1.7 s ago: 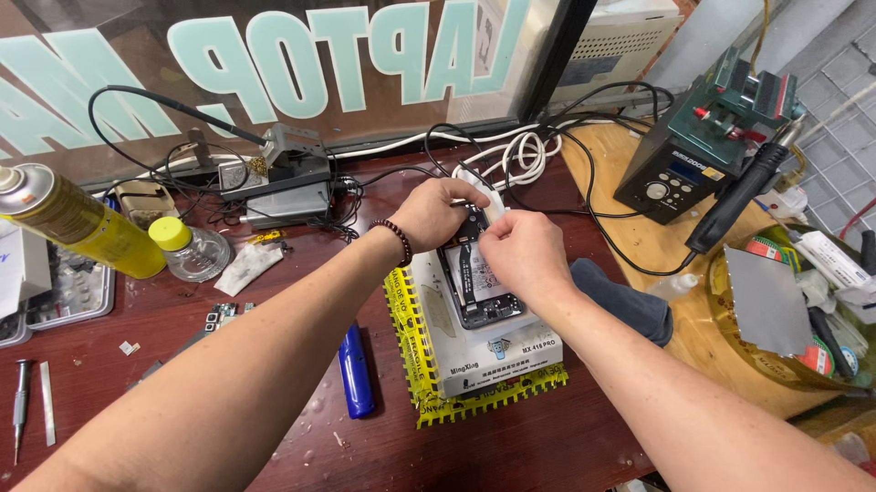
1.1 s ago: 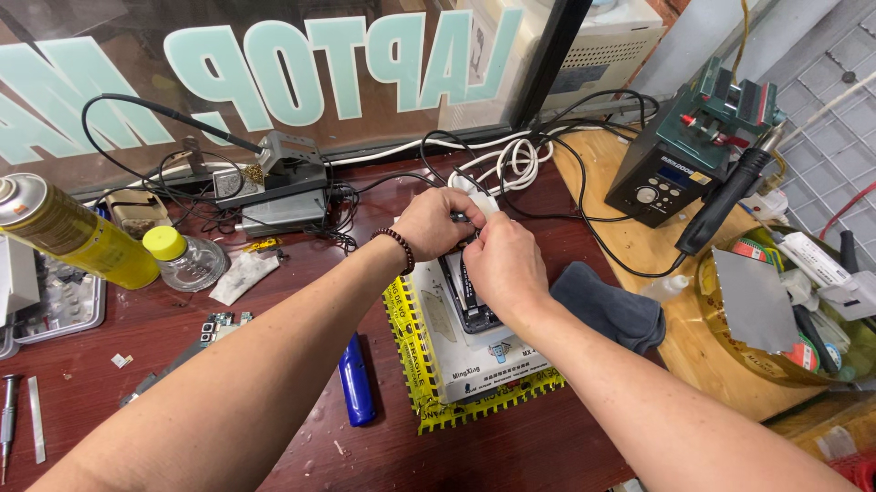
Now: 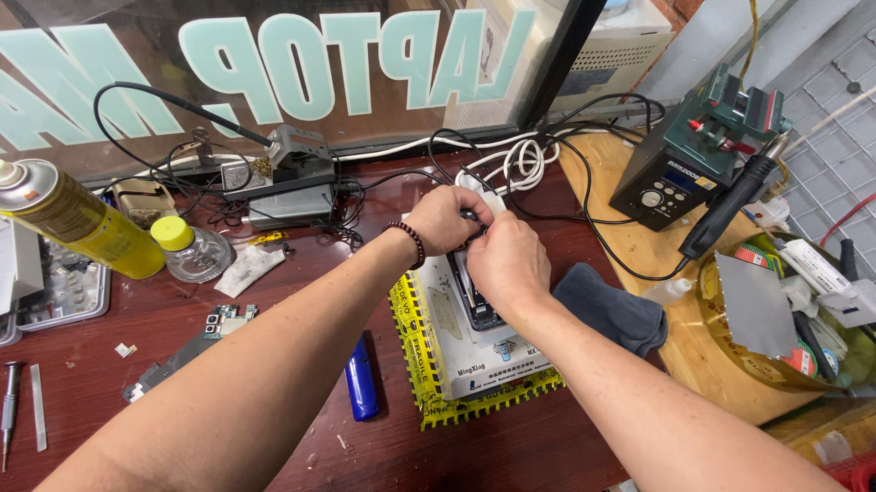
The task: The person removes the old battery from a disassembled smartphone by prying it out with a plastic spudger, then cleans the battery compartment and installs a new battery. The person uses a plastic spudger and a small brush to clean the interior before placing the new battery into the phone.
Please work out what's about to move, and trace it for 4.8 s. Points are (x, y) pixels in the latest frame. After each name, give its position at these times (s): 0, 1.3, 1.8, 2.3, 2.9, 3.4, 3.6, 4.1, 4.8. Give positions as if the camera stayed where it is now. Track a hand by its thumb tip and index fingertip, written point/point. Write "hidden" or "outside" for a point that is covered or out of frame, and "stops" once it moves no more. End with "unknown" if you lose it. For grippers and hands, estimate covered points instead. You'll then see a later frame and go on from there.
thin metal tweezers: hidden hidden hidden hidden (465, 209) (506, 201) (498, 215) (489, 233) (489, 229)
left hand: (479, 229)/(487, 223) (472, 228)/(472, 222) (437, 196)/(432, 197) (159, 366)/(147, 360) (164, 376)/(154, 360) (327, 265)/(327, 263) (411, 262)/(408, 257) (438, 270)/(430, 270) (439, 270)/(433, 270)
right hand: (483, 239)/(492, 236) (501, 239)/(498, 245) (512, 216)/(508, 225) (437, 223)/(438, 232) (468, 208)/(468, 217) (511, 214)/(507, 210) (510, 230)/(501, 223) (498, 246)/(488, 240) (498, 241)/(487, 241)

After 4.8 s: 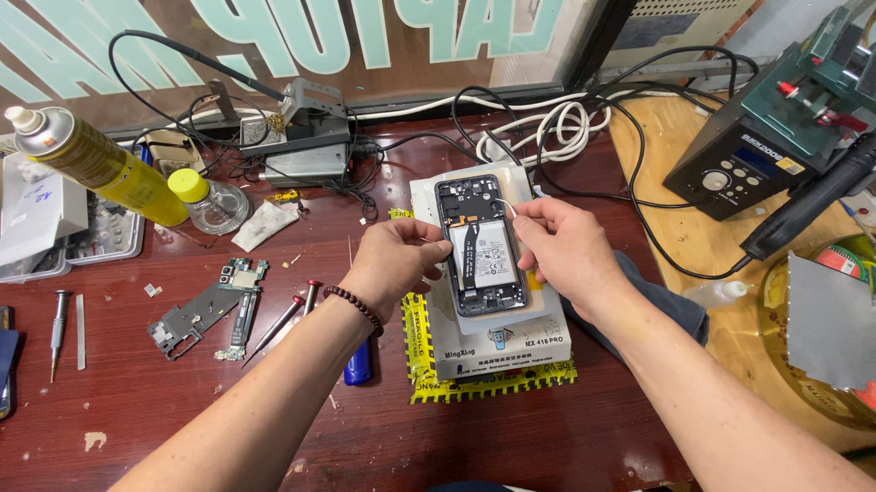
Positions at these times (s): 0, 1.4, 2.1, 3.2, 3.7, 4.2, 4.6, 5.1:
left hand: (448, 247)/(443, 245) (448, 245)/(442, 243) (456, 250)/(446, 247) (438, 260)/(444, 251) (459, 250)/(445, 252) (456, 251)/(438, 225) (454, 252)/(443, 241) (454, 252)/(439, 223)

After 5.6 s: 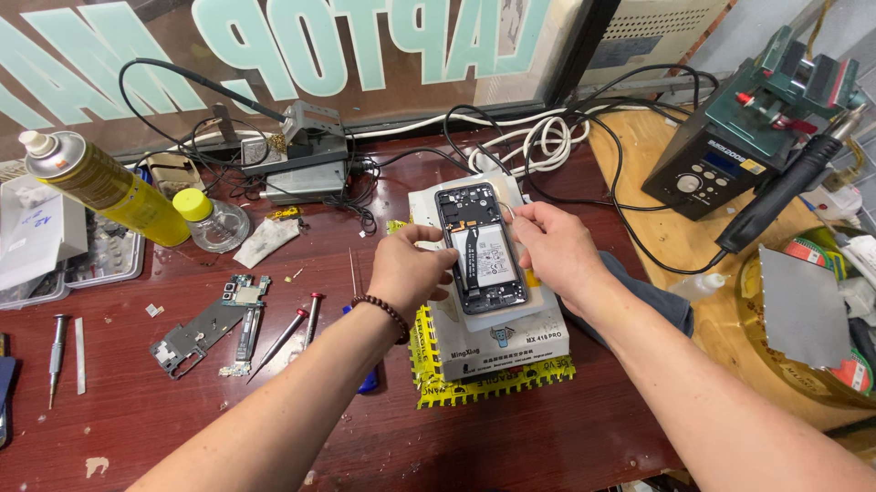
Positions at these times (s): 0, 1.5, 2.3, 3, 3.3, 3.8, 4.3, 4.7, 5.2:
opened black smartphone with battery: (480, 249) (481, 193) (497, 228) (495, 246) (500, 247) stops
translucent plastic sheet with yellow tab: (487, 256) (486, 216) (484, 241) (493, 258) stops
thin metal tweezers: (508, 209) (590, 230) (534, 157) (520, 178) (514, 178) (502, 196) (516, 203) (520, 205) (523, 206)
left hand: (454, 252)/(445, 238) (417, 204)/(430, 197) (462, 268)/(477, 269) (444, 248)/(428, 237) (506, 247)/(479, 237) (445, 213)/(437, 209) (457, 192)/(460, 190) (463, 189)/(466, 187) (466, 193)/(470, 188)
right hand: (516, 220)/(507, 222) (573, 178)/(557, 204) (517, 163)/(517, 171) (529, 174)/(519, 184) (515, 191)/(511, 199) (511, 206)/(505, 206) (518, 209)/(512, 212) (527, 207)/(517, 216) (517, 217)/(513, 212)

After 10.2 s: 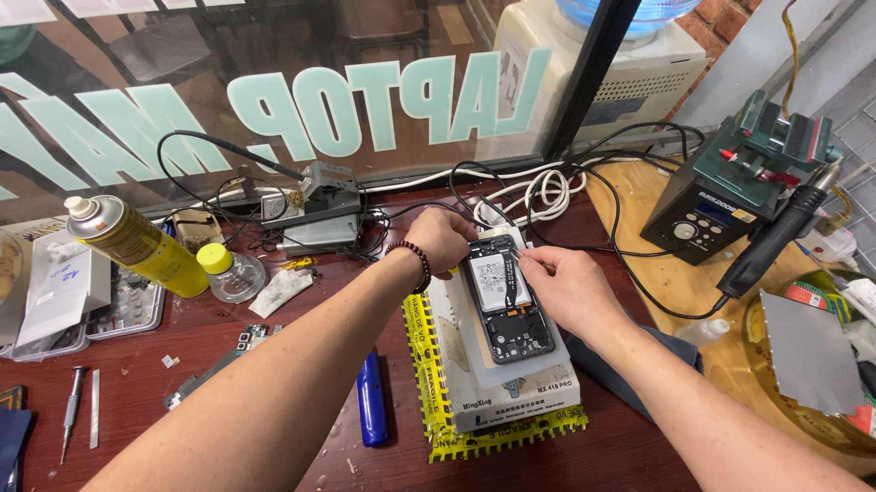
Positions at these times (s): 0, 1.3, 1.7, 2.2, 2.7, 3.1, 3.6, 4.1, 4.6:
opened black smartphone with battery: (506, 298) (507, 300) (509, 299) (493, 293) (485, 287) (488, 288) stops
thin metal tweezers: (516, 256) (515, 260) (525, 272) (529, 286) (527, 276) (530, 264) (508, 263) (505, 251) (501, 250)
left hand: (468, 250)/(477, 242) (465, 247)/(477, 243) (466, 249)/(482, 245) (459, 242)/(471, 235) (450, 242)/(461, 235) stops
right hand: (523, 261)/(522, 256) (524, 272)/(522, 257) (533, 286)/(532, 275) (540, 295)/(529, 282) (539, 286)/(529, 272) (538, 278)/(530, 267) (513, 272)/(509, 266) (512, 258)/(510, 253) (507, 259)/(503, 252)

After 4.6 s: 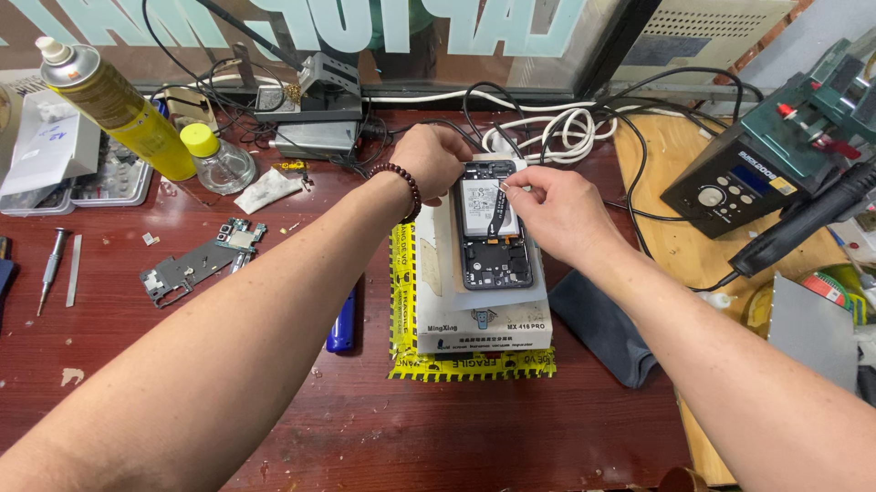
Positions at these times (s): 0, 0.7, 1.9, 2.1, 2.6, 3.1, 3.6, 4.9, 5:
thin metal tweezers: (506, 184) (520, 201) (525, 244) (527, 237) (527, 232) (527, 230) (527, 228) (516, 183) (519, 181)
left hand: (458, 168)/(470, 164) (465, 174)/(465, 166) (500, 251)/(482, 205) (491, 230)/(476, 201) (504, 252)/(497, 223) (512, 245)/(501, 208) (514, 238)/(510, 199) (462, 195)/(449, 165) (467, 186)/(460, 159)
right hand: (511, 194)/(509, 187) (525, 208)/(519, 196) (535, 252)/(531, 245) (536, 246)/(531, 240) (538, 242)/(529, 233) (535, 235)/(531, 227) (537, 232)/(533, 226) (523, 194)/(520, 183) (529, 189)/(525, 181)

